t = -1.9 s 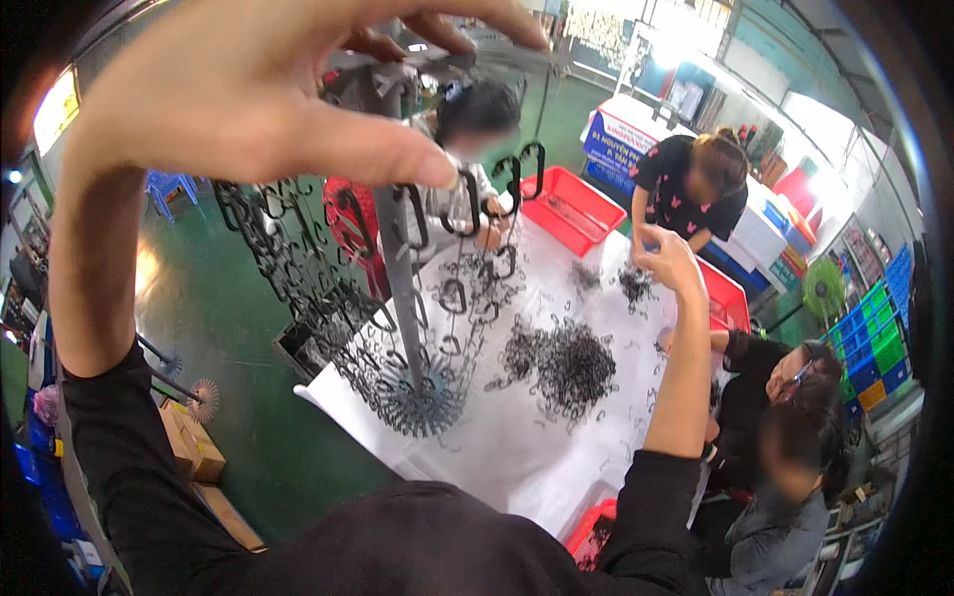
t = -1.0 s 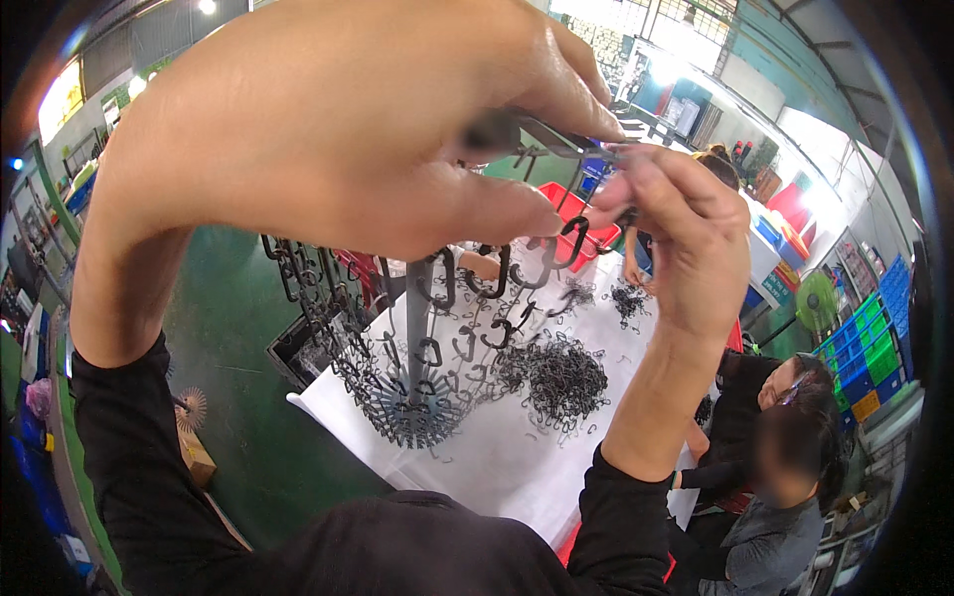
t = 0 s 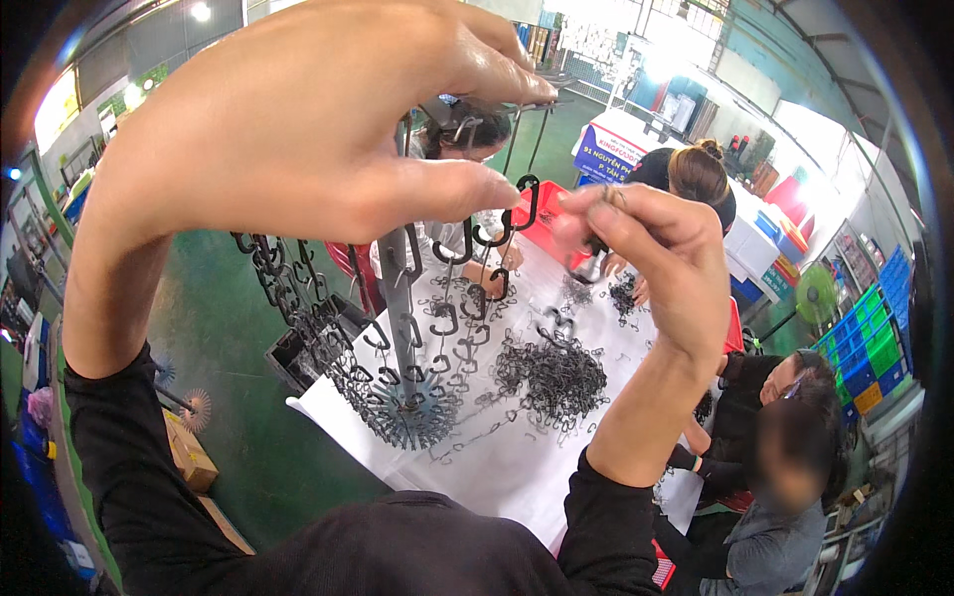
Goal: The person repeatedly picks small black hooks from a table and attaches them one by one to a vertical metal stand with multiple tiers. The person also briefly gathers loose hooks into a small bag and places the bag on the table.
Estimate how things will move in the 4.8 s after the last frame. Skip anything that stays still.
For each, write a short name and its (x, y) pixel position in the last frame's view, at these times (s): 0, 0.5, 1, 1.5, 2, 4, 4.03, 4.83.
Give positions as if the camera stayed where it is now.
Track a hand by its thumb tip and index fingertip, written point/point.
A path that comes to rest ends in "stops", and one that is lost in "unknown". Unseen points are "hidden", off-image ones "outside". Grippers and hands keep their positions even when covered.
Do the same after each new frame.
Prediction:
metal stand with spoked discs: (398, 283) (400, 275) (414, 279) (410, 268) (409, 273) (383, 242) (384, 244) (401, 281)
bunch of black hook chains: (586, 261) (564, 211) (609, 255) (562, 202) (591, 235) hidden hidden hidden
bunch of black hook chains: hidden hidden hidden hidden hidden (486, 175) (486, 175) (601, 224)
left hand: (451, 195)/(547, 92) (423, 202)/(519, 98) (512, 173)/(554, 74) (456, 192)/(551, 86) (489, 158)/(545, 65) (391, 152)/(477, 48) (394, 161)/(481, 55) (493, 188)/(566, 84)
right hand: (592, 205)/(566, 199) (574, 136)/(547, 132) (613, 179)/(582, 180) (569, 122)/(537, 122) (592, 176)/(568, 177) (596, 212)/(580, 188) (587, 198)/(569, 175) (613, 167)/(586, 161)

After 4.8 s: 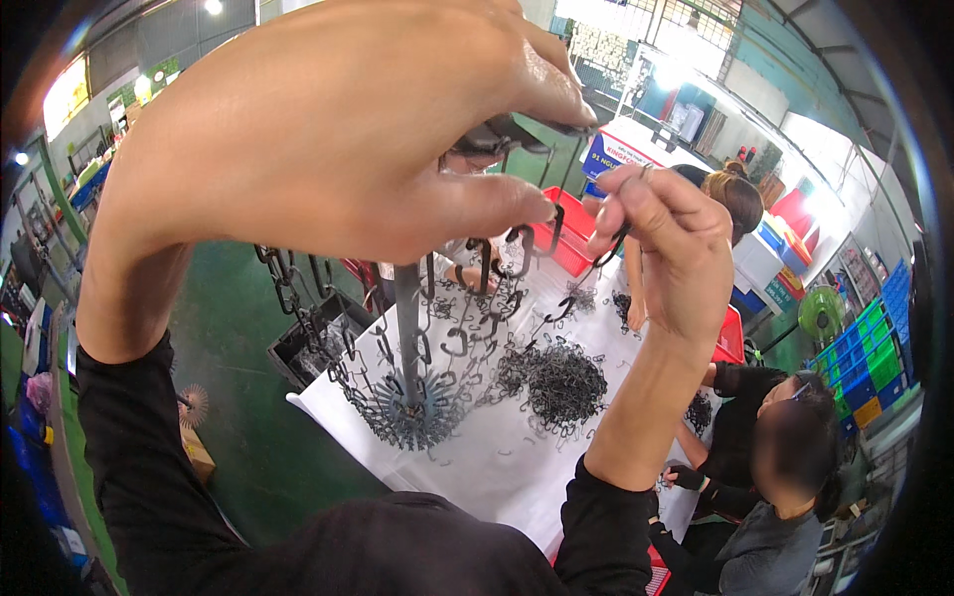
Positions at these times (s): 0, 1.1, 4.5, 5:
metal stand with spoked discs: (407, 298) (432, 299) hidden hidden
bunch of black hook chains: (605, 246) (565, 240) hidden hidden
left hand: (500, 210)/(577, 105) (520, 229)/(595, 116) unknown
right hand: (620, 188)/(593, 180) (586, 181)/(556, 170) (450, 438)/(454, 437) (461, 427)/(463, 434)

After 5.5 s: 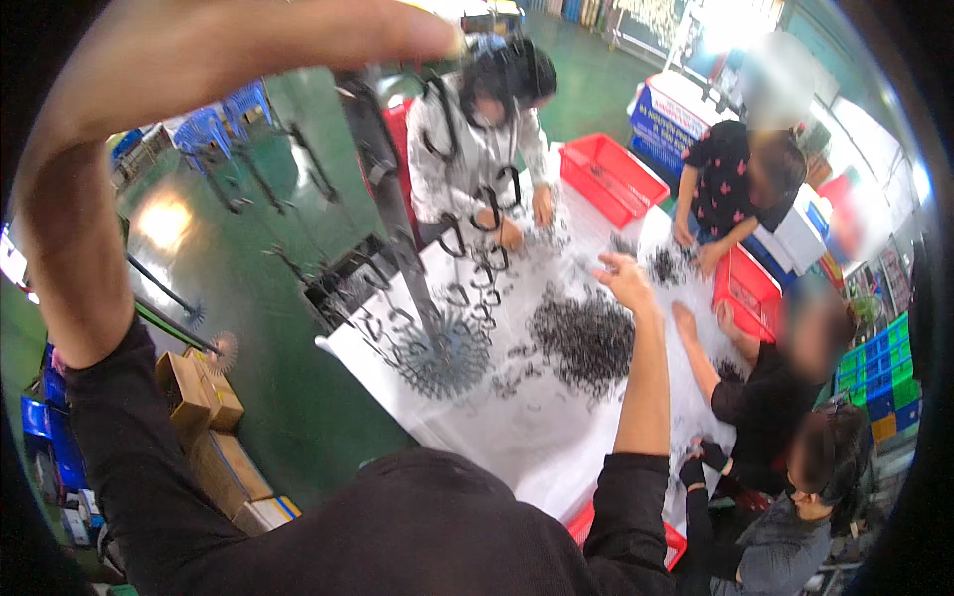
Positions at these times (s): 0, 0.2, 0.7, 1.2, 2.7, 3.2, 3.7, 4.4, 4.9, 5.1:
metal stand with spoked discs: (396, 223) (367, 226) (388, 215) (409, 204) hidden hidden (392, 189) (390, 194) (406, 192) (384, 225)
bunch of black hook chains: hidden (527, 66) (605, 81) (612, 107) (639, 263) (662, 269) hidden hidden hidden hidden
bunch of black hook chains: hidden hidden hidden hidden hidden hidden (572, 99) (595, 123) (625, 141) (607, 154)
left hand: (478, 72)/outside (414, 69)/outside (446, 70)/outside (470, 79)/outside unknown
right hand: (591, 271)/(602, 258) (607, 142)/(597, 118) (608, 23)/(585, 17) (608, 52)/(579, 43) (704, 153)/(689, 148) (703, 223)/(703, 200) (583, 26)/(556, 22) (613, 46)/(583, 42) (656, 74)/(624, 60) (646, 67)/(608, 52)

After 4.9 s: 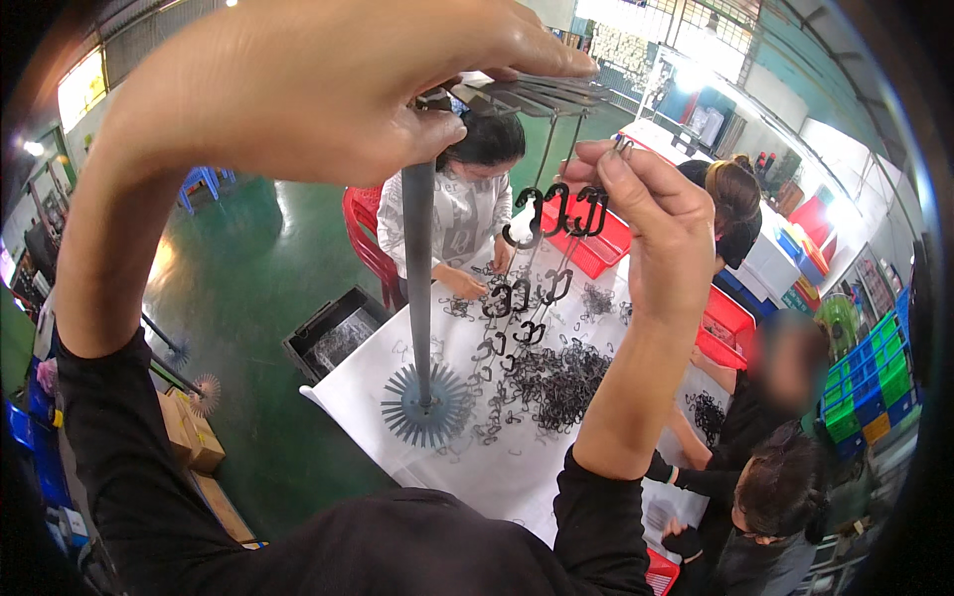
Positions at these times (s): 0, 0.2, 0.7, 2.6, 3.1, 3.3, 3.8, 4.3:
metal stand with spoked discs: (419, 268) (414, 291) (410, 286) hidden (326, 296) (210, 265) (43, 246) (110, 315)
bunch of black hook chains: (581, 216) (565, 230) (614, 264) (650, 301) hidden hidden hidden hidden
left hand: (470, 98)/(586, 77) (437, 107)/(583, 97) (456, 118)/(574, 106) unknown
right hand: (606, 160)/(584, 146) (596, 160)/(569, 144) (651, 187)/(623, 176) (693, 215)/(688, 212) (371, 212)/(382, 151) (288, 182)/(294, 176) (116, 249)/(120, 248) (145, 345)/(149, 344)

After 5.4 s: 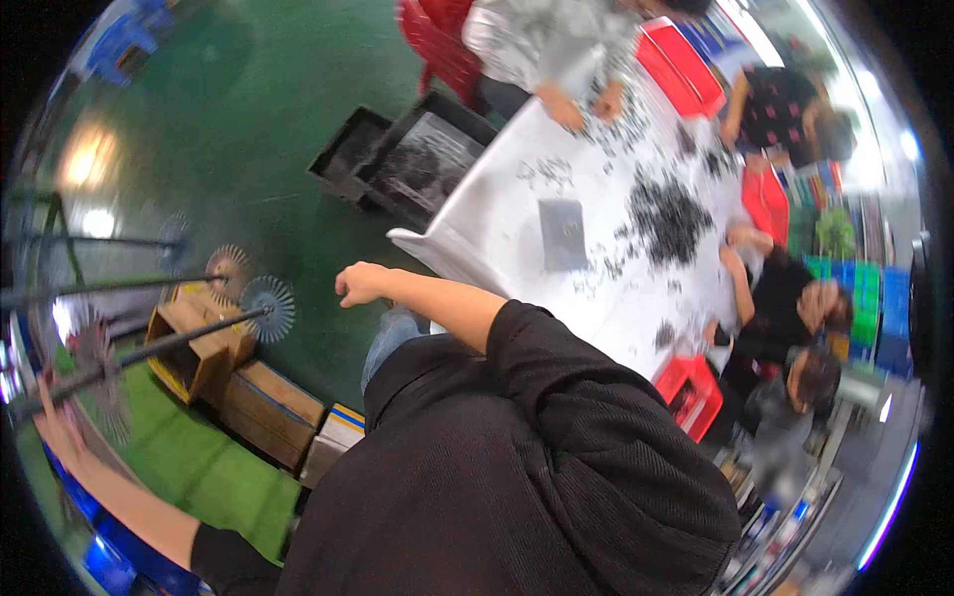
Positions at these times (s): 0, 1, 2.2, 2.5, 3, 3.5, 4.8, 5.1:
metal stand with spoked discs: (142, 353) (182, 342) stops
small grey bag: (562, 234) (570, 237) (563, 237) (563, 237) (563, 237) (563, 237) (526, 238) (527, 235)
pile of thin wire hooks: (665, 335) (665, 335) (665, 335) (665, 335) (665, 335) (645, 320) (588, 296) (588, 296)
left hand: (55, 396)/(40, 372) (566, 266)/(575, 257) (549, 276)/(555, 269) (548, 270)/(551, 264) (529, 259)/(534, 251) (524, 252)/(516, 230) (506, 248)/(489, 235) (507, 245)/(491, 231)
right hand: (344, 309)/(340, 293) (604, 290)/(608, 286) (631, 277)/(644, 271) (582, 283)/(602, 269) (628, 312)/(645, 304) (644, 313)/(654, 306) (607, 273)/(607, 277) (652, 306)/(654, 308)

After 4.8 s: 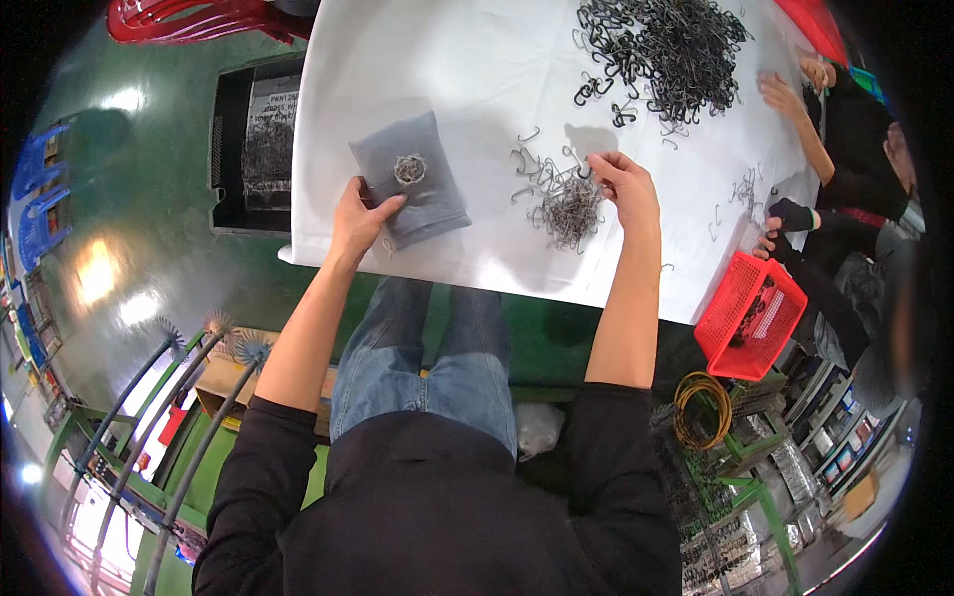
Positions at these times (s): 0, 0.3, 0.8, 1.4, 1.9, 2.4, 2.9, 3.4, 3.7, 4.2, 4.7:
small grey bag: (410, 179) (410, 174) (405, 179) (323, 253) (297, 294) (311, 297) (423, 288) (419, 307) (354, 312) (325, 328) (452, 163)
pile of thin wire hooks: (568, 206) (568, 206) (550, 184) (391, 142) (363, 126) hidden hidden hidden hidden hidden hidden
small pile of thin wire hooks: (744, 191) (744, 191) (744, 191) (744, 191) (744, 191) (744, 191) (705, 219) (593, 201) (449, 167) (239, 156) hidden
left hand: (400, 199)/(378, 186) (400, 193)/(378, 180) (394, 198)/(372, 187) (325, 272)/(310, 255) (306, 314)/(293, 295) (314, 320)/(301, 298) (390, 312)/(380, 282) (392, 326)/(382, 298) (346, 331)/(334, 307) (330, 343)/(317, 322) (418, 181)/(397, 144)
right hand: (585, 160)/(589, 164) (684, 188)/(689, 187) (534, 196)/(570, 170) (438, 158)/(465, 122) (349, 134)/(377, 89) (282, 167)/(279, 124) (720, 225)/(735, 231) (572, 219)/(587, 193) (433, 194)/(437, 160) (253, 151)/(251, 121) (607, 297)/(623, 279)

